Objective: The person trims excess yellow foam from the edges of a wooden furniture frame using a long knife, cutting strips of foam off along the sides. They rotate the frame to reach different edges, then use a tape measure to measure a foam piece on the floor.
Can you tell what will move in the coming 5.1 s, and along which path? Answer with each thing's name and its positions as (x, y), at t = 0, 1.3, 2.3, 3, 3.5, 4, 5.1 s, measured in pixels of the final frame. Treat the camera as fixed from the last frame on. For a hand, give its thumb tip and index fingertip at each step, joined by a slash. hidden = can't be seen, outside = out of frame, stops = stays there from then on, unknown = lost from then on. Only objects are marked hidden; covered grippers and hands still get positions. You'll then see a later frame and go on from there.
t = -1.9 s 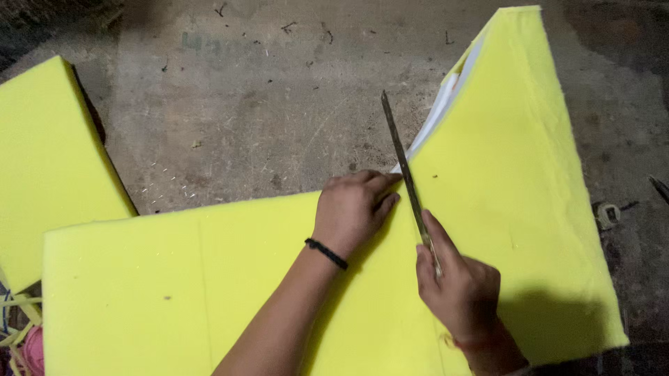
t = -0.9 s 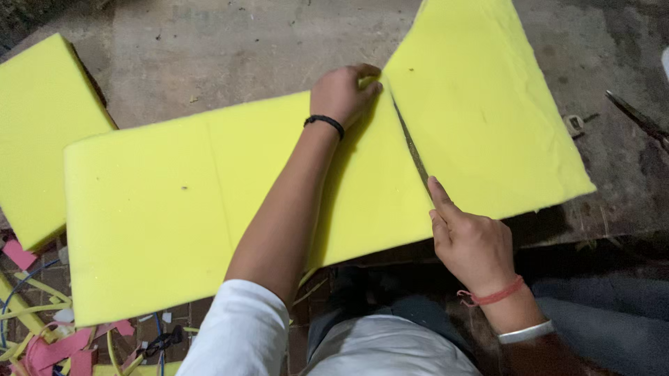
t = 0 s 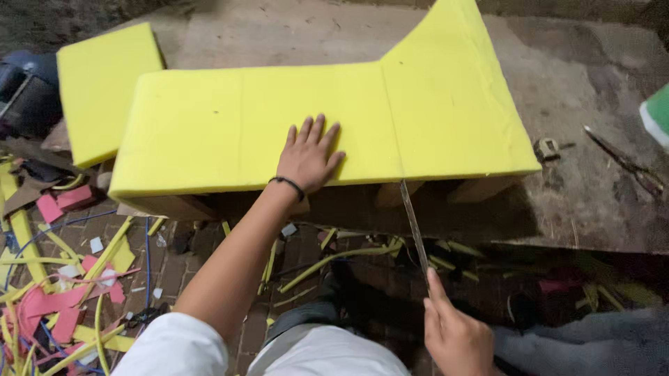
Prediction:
long knife: (417, 238) (245, 81) (283, 273) (435, 144) (428, 109) (400, 98) (395, 119)
square yellow foam piece: hidden hidden (331, 141) (326, 119) outside outside (236, 26)
left hand: (343, 153)/(335, 122) (248, 109)/(254, 80) (246, 109)/(247, 82) (274, 145)/(289, 138) outside (304, 79)/(287, 31) (341, 125)/(332, 112)
right hand: (430, 312)/(437, 276) (252, 128)/(256, 105) (276, 348)/(287, 315) (405, 214)/(432, 192) (422, 172)/(436, 147) (408, 142)/(416, 122) (403, 145)/(407, 130)

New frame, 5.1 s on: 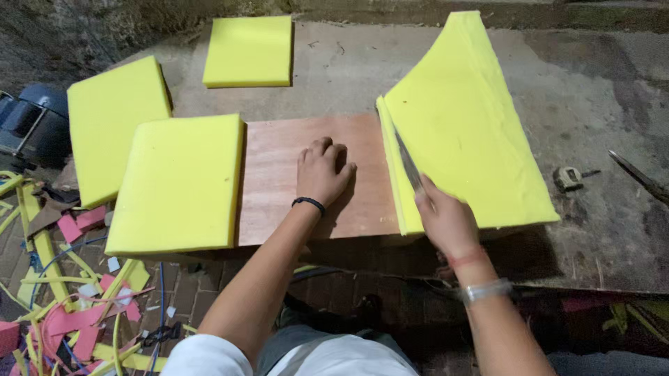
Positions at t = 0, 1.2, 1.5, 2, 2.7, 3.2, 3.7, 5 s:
long knife: (407, 162) (433, 326) (465, 348) (524, 261) (549, 228) (483, 243) (442, 240) (451, 233)
yellow foam strip: (392, 167) (390, 226) (381, 334) hidden hidden hidden hidden hidden
left hand: (352, 166)/(342, 151) (376, 209)/(389, 206) (373, 332)/(372, 316) (425, 245)/(459, 210) (426, 211)/(438, 186) (427, 210)/(440, 185) (430, 215)/(441, 190) (420, 190)/(447, 179)
right hand: (416, 191)/(420, 172) outside/(463, 369) outside (481, 281)/(462, 277) (456, 248)/(445, 240) (427, 252)/(410, 260) (402, 251)/(392, 256) (377, 261)/(357, 271)

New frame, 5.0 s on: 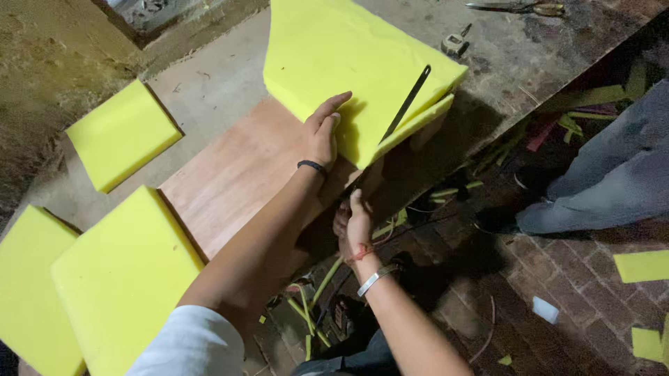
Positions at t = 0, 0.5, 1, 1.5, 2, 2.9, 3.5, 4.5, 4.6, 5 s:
long knife: (389, 134) (461, 128) (433, 130) (438, 102) (434, 75) (401, 93) (365, 194) (431, 202) (447, 200) (472, 177)
yellow foam strip: (413, 125) (432, 180) stops
left hand: (337, 116)/(350, 91) (340, 118)/(347, 96) (337, 124)/(344, 103) (336, 123)/(343, 103) (336, 121)/(343, 102) (339, 119)/(345, 100) (332, 105)/(342, 86) (349, 108)/(352, 93) (349, 107)/(350, 91) (371, 107)/(344, 91)
right hand: (354, 204)/(344, 224) (425, 191)/(412, 207) (421, 161)/(408, 175) (414, 151)/(400, 167) (407, 144)/(395, 162) (382, 167)/(371, 184) (360, 227)/(353, 243) (447, 239)/(437, 243) (468, 232)/(460, 233) (495, 202)/(489, 206)

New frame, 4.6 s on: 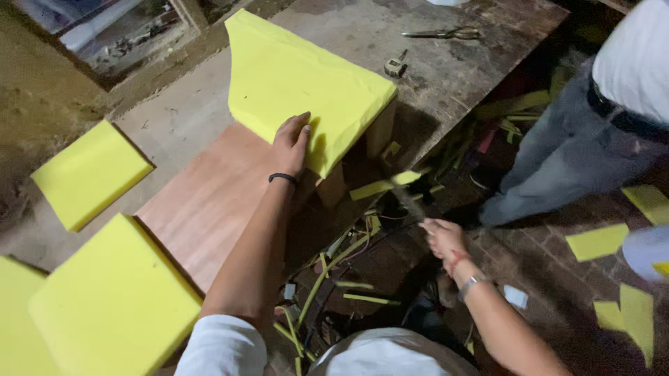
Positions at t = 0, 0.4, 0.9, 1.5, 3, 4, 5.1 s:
long knife: (406, 198) (425, 177) (468, 143) (445, 111) (356, 88) (355, 90) (426, 195)
foam-covered wooden furniture frame: (223, 190) (226, 193) (227, 192) (241, 247) (242, 238) stops
long yellow foam strip: hidden hidden hidden hidden hidden (353, 69) (401, 123)
left hand: (309, 126)/(308, 113) (328, 124)/(304, 114) (327, 130)/(326, 100) (386, 273)/(379, 219) (348, 118)/(321, 103) (356, 152)/(326, 136) (365, 175)/(330, 160)
right hand: (427, 224)/(421, 227) (446, 196)/(443, 200) (505, 177)/(495, 183) (464, 157)/(458, 162) (369, 111)/(372, 120) (384, 136)/(391, 147) (453, 227)/(451, 245)

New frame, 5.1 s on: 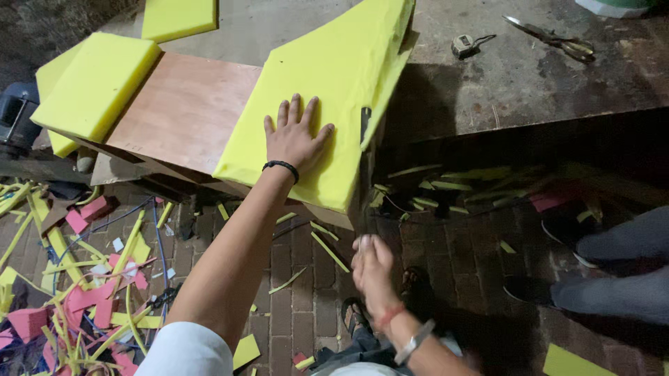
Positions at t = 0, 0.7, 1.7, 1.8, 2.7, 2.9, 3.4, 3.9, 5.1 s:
long knife: (365, 178) (368, 123) (361, 156) (360, 136) (351, 197) (491, 197) (414, 44) (330, 44) (267, 90)
foam-covered wooden furniture frame: (204, 115) (204, 115) (204, 115) (204, 115) (204, 115) (204, 115) (198, 114) (206, 128) (276, 51)
long yellow foam strip: (385, 96) (396, 145) (383, 159) (382, 156) (374, 168) (470, 204) (390, 244) (390, 244) hidden
left hand: (331, 128)/(313, 98) (331, 126)/(313, 96) (331, 126)/(313, 97) (331, 125)/(312, 96) (301, 99)/(305, 78) (314, 113)/(309, 88) (356, 182)/(339, 125) (292, 281)/(303, 220) (235, 152)/(198, 133)
right hand: (367, 220)/(353, 233) (384, 180)/(375, 185) (361, 219)/(353, 230) (361, 207)/(357, 224) (366, 252)/(358, 259) (451, 256)/(442, 257) (407, 115)/(412, 120) (367, 97)/(376, 95) (288, 142)/(284, 157)

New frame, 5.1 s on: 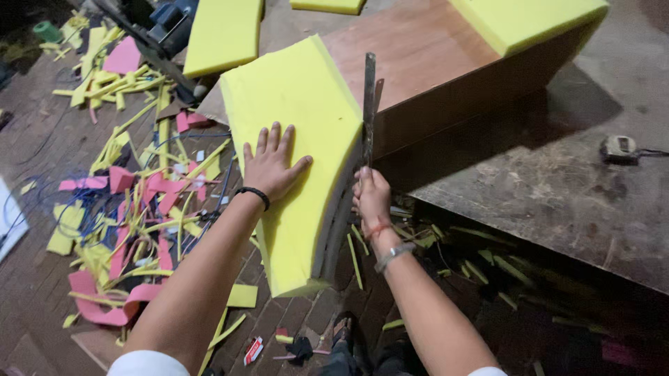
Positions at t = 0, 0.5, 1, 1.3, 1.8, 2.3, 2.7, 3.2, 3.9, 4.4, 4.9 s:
long knife: (369, 117) (350, 153) (337, 211) (329, 179) (324, 263) (322, 266) (339, 305) (323, 301) (328, 283) (401, 365) hidden
foam-covered wooden furniture frame: (402, 73) (394, 83) (394, 83) (394, 83) (394, 83) (394, 83) (320, 151) (241, 204) (241, 204) (241, 204) (273, 157)
small yellow foam wedge: hidden hidden hidden hidden hidden hidden hidden hidden (319, 292) (411, 363) (361, 356)
left hand: (310, 161)/(288, 127) (309, 159)/(288, 124) (309, 155)/(289, 120) (303, 149)/(291, 119) (293, 135)/(291, 113) (271, 123)/(285, 105) (279, 147)/(298, 123) (307, 205)/(314, 175) (310, 204)/(318, 173) (310, 203)/(318, 172) (324, 296)/(322, 252)
right hand: (363, 176)/(352, 188) (347, 207)/(339, 220) (336, 258)/(330, 270) (334, 248)/(327, 262) (331, 314)/(326, 331) (332, 328)/(326, 345) outside (283, 342)/(274, 341) (279, 321)/(269, 320) outside outside

